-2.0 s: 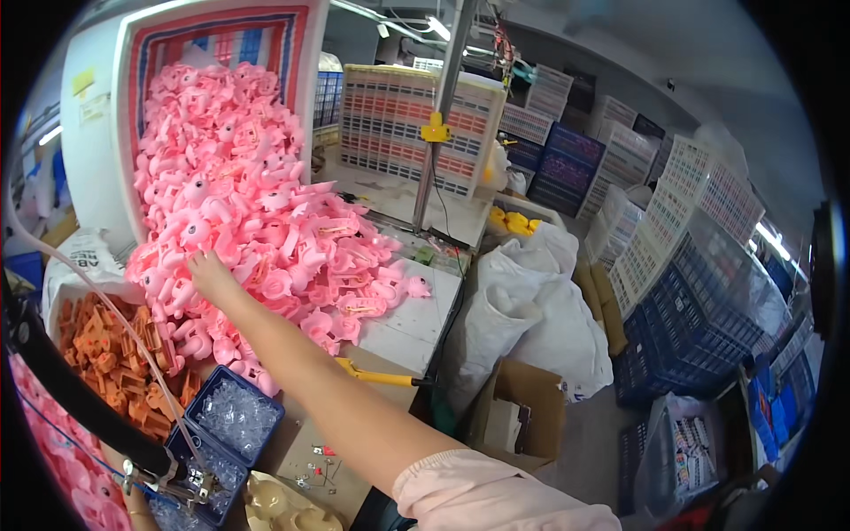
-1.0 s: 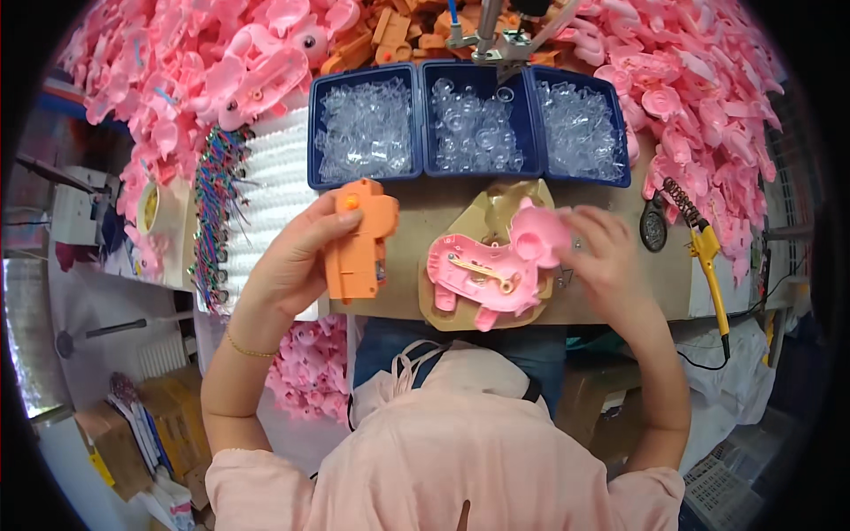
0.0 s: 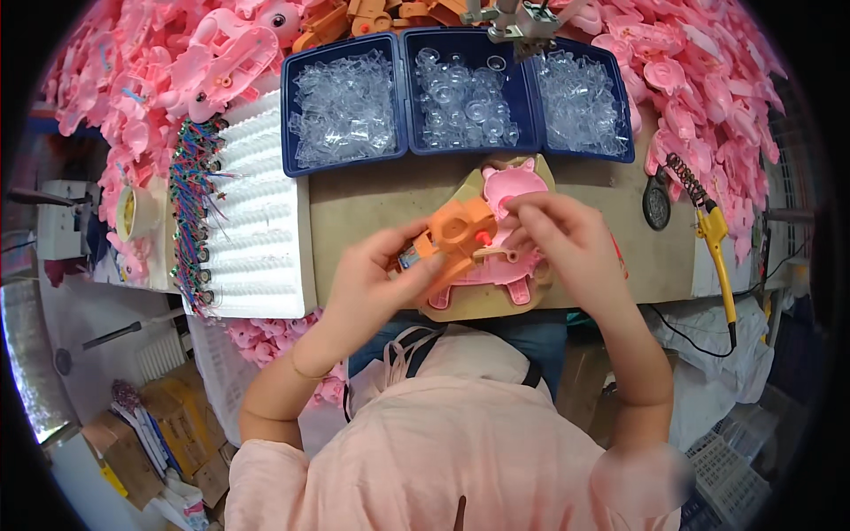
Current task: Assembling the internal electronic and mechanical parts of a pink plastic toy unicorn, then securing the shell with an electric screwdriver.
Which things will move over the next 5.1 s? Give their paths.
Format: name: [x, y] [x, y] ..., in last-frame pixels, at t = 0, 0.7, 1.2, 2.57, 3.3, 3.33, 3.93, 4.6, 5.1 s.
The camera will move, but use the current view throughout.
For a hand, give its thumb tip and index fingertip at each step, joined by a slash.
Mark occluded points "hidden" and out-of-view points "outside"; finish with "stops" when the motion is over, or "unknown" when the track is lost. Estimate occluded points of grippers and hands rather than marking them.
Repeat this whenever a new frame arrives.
orange gearbox module: [449, 243] [474, 245] [472, 267] [492, 250] stops
wire harness with speaker and LEDs: hidden hidden hidden [192, 184] [215, 266] [223, 275] [413, 273] [414, 258] [387, 254]
left hand: [440, 273]/[434, 226] [467, 287]/[457, 233] [449, 306]/[459, 251] [185, 183]/[185, 186] [219, 290]/[207, 262] [232, 313]/[217, 282] [406, 312]/[388, 248] [386, 265]/[390, 253] [365, 272]/[367, 265]
right hand: [510, 227]/[503, 216] [519, 241]/[525, 232] [527, 265]/[535, 245] [544, 256]/[537, 247] [453, 337]/[440, 329] [451, 342]/[438, 333] [483, 325]/[502, 239] [499, 353]/[487, 343] outside

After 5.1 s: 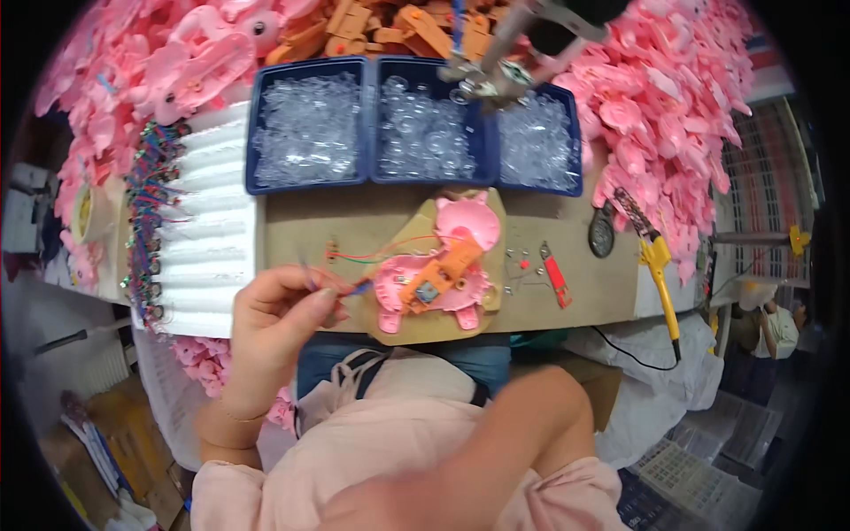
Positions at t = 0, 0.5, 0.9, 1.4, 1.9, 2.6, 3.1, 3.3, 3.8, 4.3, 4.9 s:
wire harness with speaker and LEDs: [348, 279] [396, 325] [403, 349] [402, 345] [416, 337] [390, 328] [313, 271] [367, 274] [361, 291] [363, 285] [370, 284]
yellow soldering iron: [653, 254] [653, 254] [653, 254] [653, 254] [653, 254] [653, 254] [653, 254] [653, 254] [664, 301] [588, 312] [486, 381]
left hand: [326, 296]/[328, 289] [384, 345]/[385, 330] [394, 374]/[389, 343] [385, 357]/[389, 306] [393, 354]/[392, 337] [349, 340]/[351, 331] [290, 293]/[297, 285] [377, 299]/[384, 284] [389, 330]/[396, 326] [409, 329]/[419, 320] [412, 316]/[411, 306]
right hand: outside [421, 318]/[413, 302] [437, 270]/[435, 286] [480, 303]/[463, 302] [484, 314]/[464, 308] [447, 294]/[436, 287] [510, 292]/[504, 277] [629, 295]/[634, 285] [679, 306]/[687, 288] [626, 341]/[637, 302] [490, 430]/[521, 394]

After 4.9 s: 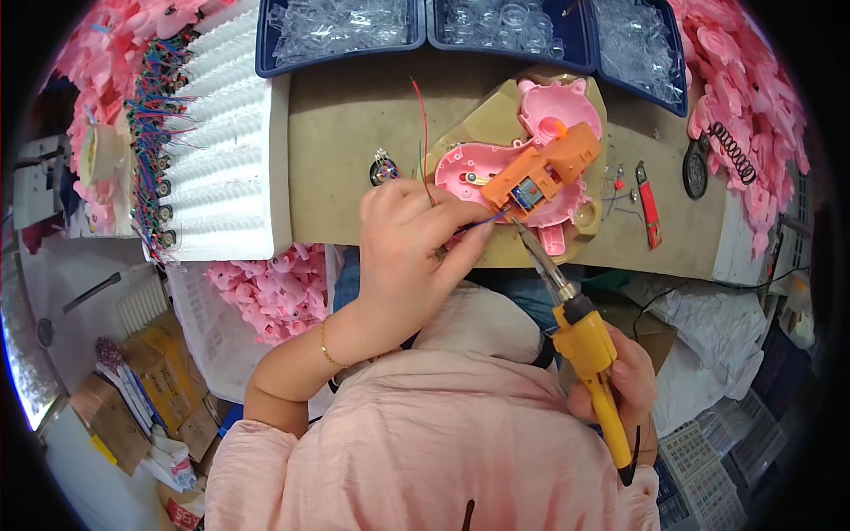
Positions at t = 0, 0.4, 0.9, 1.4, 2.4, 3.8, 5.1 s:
wire harness with speaker and LEDs: [422, 183] [424, 178] [433, 177] [418, 186] [484, 160] [498, 211] [496, 208]
yellow soldering iron: [584, 342] [576, 337] [581, 356] [643, 330] [623, 307] [648, 325] [621, 329]
left hand: [477, 231]/[478, 217] [473, 227]/[473, 217] [476, 227]/[473, 218] [462, 226]/[477, 207] [491, 217]/[491, 210] [487, 238]/[494, 225] [481, 236]/[487, 223]
right hand: [555, 393]/[608, 359] [553, 385]/[591, 353] [554, 398]/[582, 346] [614, 392]/[658, 323] [604, 379]/[629, 314] [609, 403]/[663, 344] [620, 372]/[607, 305]

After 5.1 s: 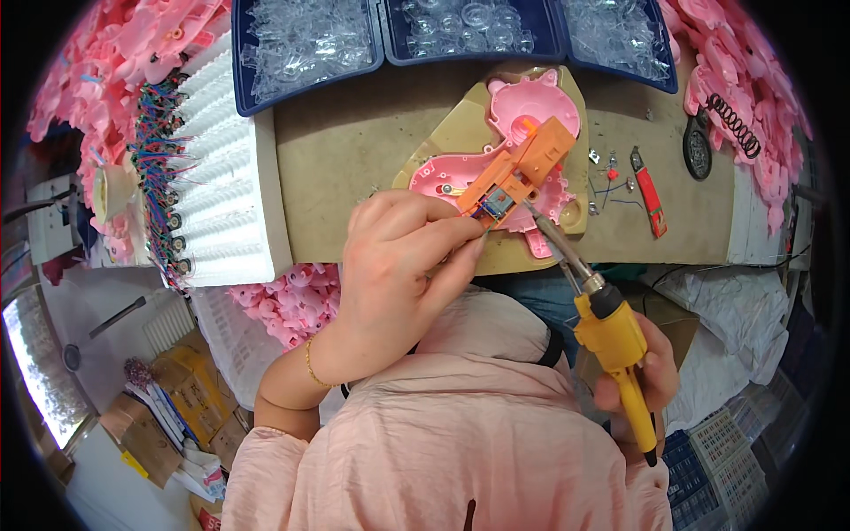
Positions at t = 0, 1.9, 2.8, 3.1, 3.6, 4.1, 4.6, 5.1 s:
orange gearbox module: [517, 174] [492, 163] [475, 181] [485, 187] [481, 200] [555, 154] hidden hidden
wire harness with speaker and LEDs: [478, 216] hidden hidden hidden [429, 251] [432, 101] [445, 124] [454, 119]
yellow soldering iron: [611, 335] [636, 312] [763, 291] [765, 195] stops
left hand: [466, 246]/[470, 232] [503, 219]/[491, 220] [481, 226]/[471, 220] [414, 171]/[410, 151] [422, 260]/[407, 244] [412, 157]/[408, 139] [426, 222]/[420, 187] [407, 241]/[404, 218]
right hand: [624, 374]/[610, 304] [603, 381]/[658, 335] [751, 320]/[768, 293] [764, 221]/[773, 208] [513, 177]/[499, 151] [631, 158]/[638, 142] [459, 233]/[428, 185] [469, 218]/[462, 199]

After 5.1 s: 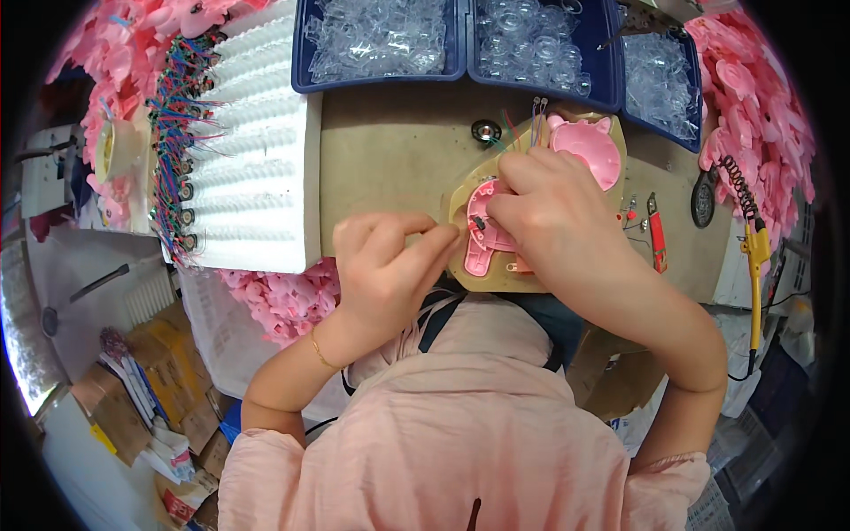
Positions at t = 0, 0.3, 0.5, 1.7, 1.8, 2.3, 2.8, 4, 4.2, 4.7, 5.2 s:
orange gearbox module: hidden hidden hidden [551, 252] [551, 252] [551, 252] [532, 283] [521, 281] stops
wire harness with speaker and LEDs: [515, 141] [513, 142] [516, 141] [487, 134] [482, 132] [504, 162] [523, 152] [496, 161] [557, 159] [546, 170] [544, 170]
left hand: [448, 247]/[454, 226] [448, 251]/[465, 225] [450, 253]/[469, 224] [457, 259]/[471, 216] [450, 263]/[465, 218] [446, 253]/[471, 222] [520, 185]/[513, 179] [513, 135]/[510, 136] [532, 203]/[538, 154] [538, 183]/[530, 160] [534, 187]/[531, 172]
right hand: [514, 235]/[512, 217] [499, 223]/[512, 219] [498, 223]/[515, 222] [493, 215]/[482, 177] [490, 213]/[478, 173] [553, 204]/[554, 163] [564, 315]/[574, 307] [590, 266]/[589, 253] [606, 253]/[602, 241] [539, 222]/[540, 211] [545, 220]/[545, 207]

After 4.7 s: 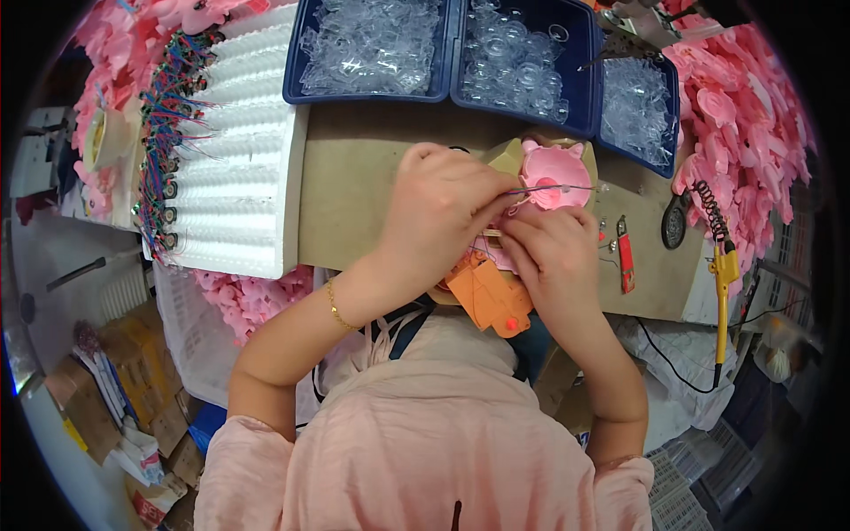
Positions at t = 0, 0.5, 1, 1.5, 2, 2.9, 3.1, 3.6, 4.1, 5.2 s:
orange gearbox module: [489, 295] [489, 295] [489, 295] [499, 301] [510, 265] [504, 250] [501, 247] [521, 242] [522, 242] [506, 241]
wire harness with speaker and LEDs: [518, 192] [516, 192] [503, 173] [475, 152] [469, 165] stops
left hand: [510, 204]/[504, 182] [506, 208]/[504, 193] [506, 192]/[496, 179] [488, 169]/[486, 183] [473, 162]/[481, 164] [437, 274]/[455, 251] [429, 275]/[451, 250] [474, 255]/[499, 227] [491, 260]/[518, 220] [456, 189]/[440, 164]
right hand: [509, 242]/[511, 230] [516, 239]/[516, 227] [520, 259]/[527, 236] [512, 339]/[526, 281] [529, 301]/[553, 234] [514, 281]/[512, 217] [507, 282]/[505, 216] [545, 279]/[566, 228] [544, 270]/[562, 236] [574, 252]/[575, 225]

